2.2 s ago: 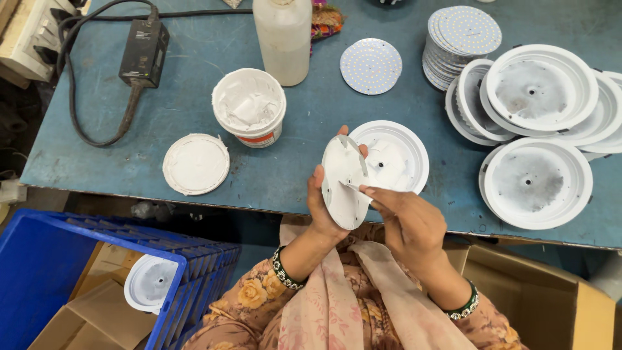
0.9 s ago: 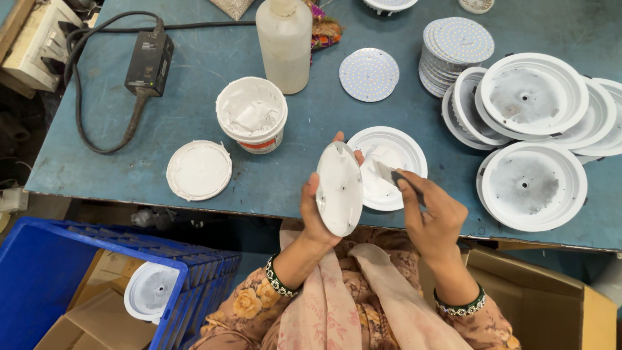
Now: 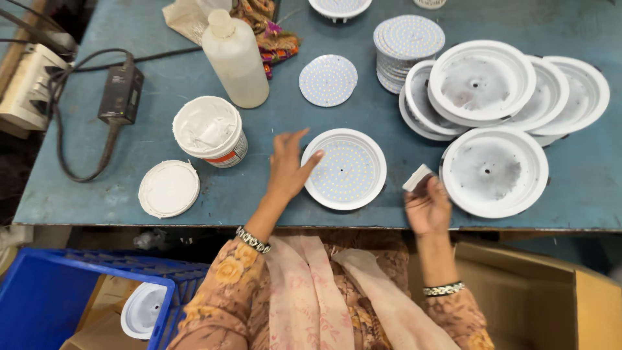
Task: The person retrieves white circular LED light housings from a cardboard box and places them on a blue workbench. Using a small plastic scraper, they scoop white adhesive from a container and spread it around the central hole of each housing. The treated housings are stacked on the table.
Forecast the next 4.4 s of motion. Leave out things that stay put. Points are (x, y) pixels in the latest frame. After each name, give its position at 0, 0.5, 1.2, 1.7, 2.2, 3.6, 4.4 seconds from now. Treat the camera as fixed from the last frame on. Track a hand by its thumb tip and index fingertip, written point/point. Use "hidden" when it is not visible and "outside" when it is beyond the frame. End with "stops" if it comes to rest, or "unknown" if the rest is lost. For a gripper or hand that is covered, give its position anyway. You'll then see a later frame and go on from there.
round LED board: (343, 170) (341, 175) (326, 36) outside outside stops
white round light housing: (343, 169) (343, 176) (325, 36) outside outside stops
small flat scraper: (419, 181) (401, 179) (392, 177) (389, 184) (384, 179) (227, 99) (205, 102)
left hand: (321, 157)/(306, 133) (313, 171)/(301, 161) (302, 53)/(292, 50) (317, 4)/(297, 5) (346, 6)/(341, 4) (273, 187)/(266, 172) (267, 185)/(261, 172)
right hand: (435, 179)/(431, 175) (417, 175)/(411, 173) (406, 172)/(402, 170) (403, 178)/(397, 175) (398, 172)/(391, 172) (239, 101)/(232, 95) (211, 98)/(206, 98)

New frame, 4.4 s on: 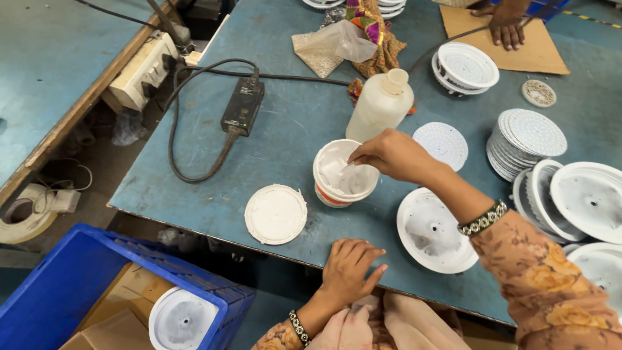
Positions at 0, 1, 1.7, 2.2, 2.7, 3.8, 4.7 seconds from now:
small flat scraper: (350, 165) (379, 155) (440, 215) (426, 221) (432, 212) (440, 222) (450, 244)
left hand: (383, 268)/(381, 251) (383, 274)/(381, 260) (402, 201)/(402, 206) (407, 205)/(407, 203) stops
right hand: (359, 164)/(352, 161) (394, 150)/(385, 150) (452, 224)/(449, 212) (439, 244)/(425, 229) (450, 223)/(438, 212) (458, 232)/(451, 223) (462, 251)/(456, 244)

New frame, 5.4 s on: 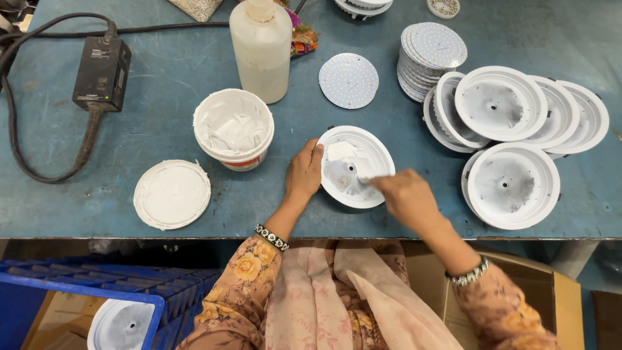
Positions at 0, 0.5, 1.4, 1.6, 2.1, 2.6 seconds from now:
small flat scraper: (364, 181) (342, 138) (336, 156) (334, 160) (343, 184) (358, 164)
right hand: (385, 186)/(372, 181) (346, 139)/(344, 137) (346, 154)/(343, 153) (345, 160)/(341, 160) (370, 190)/(346, 188) (381, 171)/(366, 164)

